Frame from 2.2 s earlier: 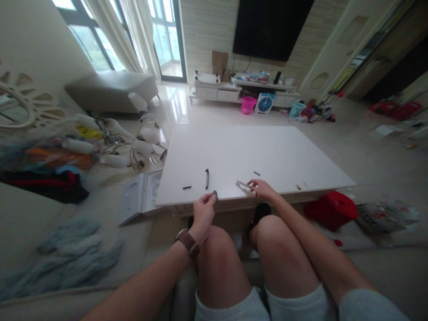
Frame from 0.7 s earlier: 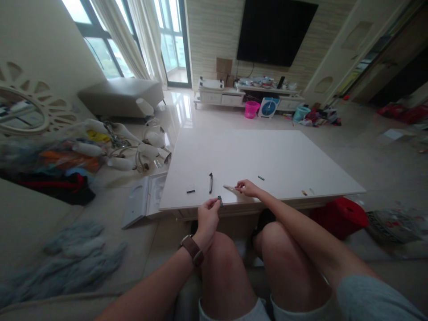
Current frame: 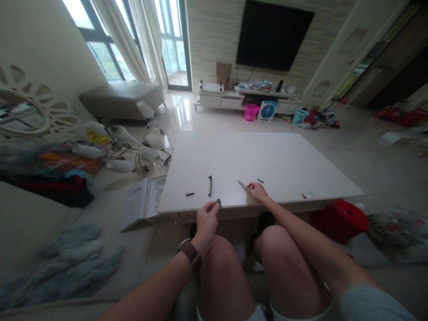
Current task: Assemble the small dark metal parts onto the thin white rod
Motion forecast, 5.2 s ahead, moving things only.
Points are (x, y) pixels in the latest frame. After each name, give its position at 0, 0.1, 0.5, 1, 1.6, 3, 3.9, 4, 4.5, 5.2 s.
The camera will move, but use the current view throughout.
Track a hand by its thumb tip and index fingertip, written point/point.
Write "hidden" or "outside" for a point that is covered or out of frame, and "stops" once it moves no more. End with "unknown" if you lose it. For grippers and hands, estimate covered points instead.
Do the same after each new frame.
thin white rod: (243, 185) (236, 189) (240, 218) (253, 190) (252, 192) (271, 198) (262, 191) (253, 189) (238, 214) (247, 234)
right hand: (246, 187)/(245, 189) (241, 194)/(241, 195) (246, 220)/(247, 219) (256, 193)/(255, 193) (258, 197)/(256, 196) (273, 203)/(275, 207) (262, 192)/(264, 194) (254, 190)/(256, 192) (247, 215)/(249, 214) (250, 224)/(249, 220)

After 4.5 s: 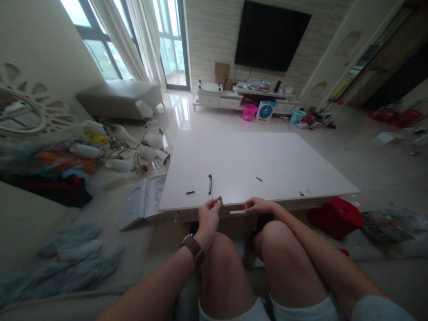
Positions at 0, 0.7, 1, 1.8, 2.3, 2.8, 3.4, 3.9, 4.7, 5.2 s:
thin white rod: (237, 212) (247, 231) (245, 229) (238, 198) (243, 226) (242, 184) (244, 228) (240, 181) (235, 184) (223, 178)
right hand: (247, 213)/(248, 212) (250, 221)/(249, 218) (254, 230)/(254, 228) (245, 203)/(246, 204) (252, 225)/(253, 223) (245, 187)/(248, 189) (252, 225)/(251, 221) (243, 183)/(244, 186) (239, 190)/(240, 192) (227, 181)/(229, 183)

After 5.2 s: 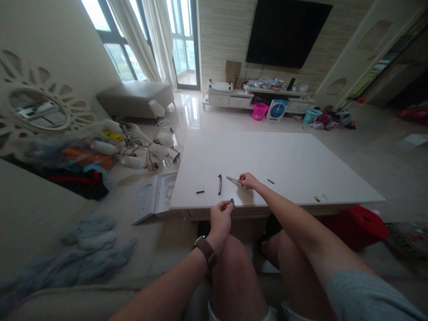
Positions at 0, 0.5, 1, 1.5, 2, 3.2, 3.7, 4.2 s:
thin white rod: (233, 179) (248, 234) (256, 178) (239, 215) (234, 188) (241, 185) (242, 199) (245, 187)
small dark metal part: (232, 202) (233, 203) (232, 203) (232, 203) (226, 197) (229, 193) (231, 199) (231, 198)
left hand: (235, 201)/(234, 203) (236, 200)/(234, 203) (236, 200)/(234, 202) (235, 200)/(234, 202) (229, 193)/(228, 196) (231, 192)/(230, 193) (232, 196)/(231, 196) (234, 197)/(232, 198)
right hand: (237, 182)/(239, 184) (256, 224)/(254, 221) (257, 182)/(256, 185) (250, 214)/(250, 215) (243, 191)/(251, 199) (249, 190)/(250, 196) (251, 196)/(251, 202) (251, 192)/(253, 198)

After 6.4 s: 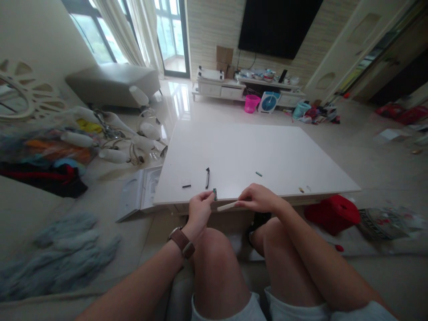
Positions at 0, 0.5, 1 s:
thin white rod: (227, 206) (226, 198) (228, 193)

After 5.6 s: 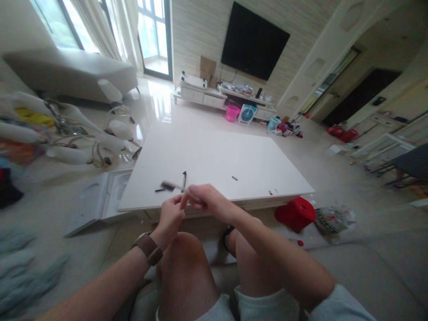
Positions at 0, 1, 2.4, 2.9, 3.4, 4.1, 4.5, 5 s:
thin white rod: (175, 187) (189, 184) (189, 185) (189, 190) (197, 172) (193, 176) (190, 186) (194, 179)
left hand: (193, 194)/(191, 195) (183, 185)/(181, 187) (185, 186)/(181, 189) (185, 186)/(182, 189) (186, 187)/(186, 187) (190, 190)/(183, 186) (186, 189)/(179, 186) (185, 189)/(178, 187)
right hand: (183, 189)/(182, 210) (197, 180)/(197, 183) (198, 181)/(200, 185) (197, 183)/(202, 188) (204, 174)/(205, 180) (200, 178)/(202, 184) (197, 182)/(204, 190) (199, 179)/(205, 185)

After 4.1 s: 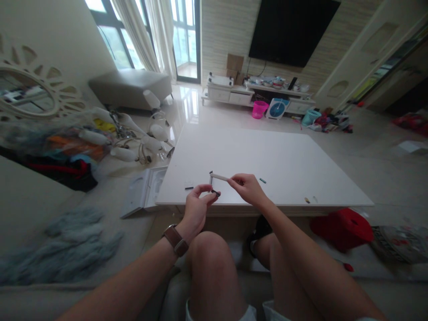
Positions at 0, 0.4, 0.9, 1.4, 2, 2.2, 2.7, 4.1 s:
thin white rod: (220, 177) (218, 187) (222, 180) (225, 176) (223, 178) (217, 191) stops
left hand: (218, 192)/(211, 187) (214, 190)/(207, 187) (212, 190)/(206, 187) (213, 191)/(205, 190) stops

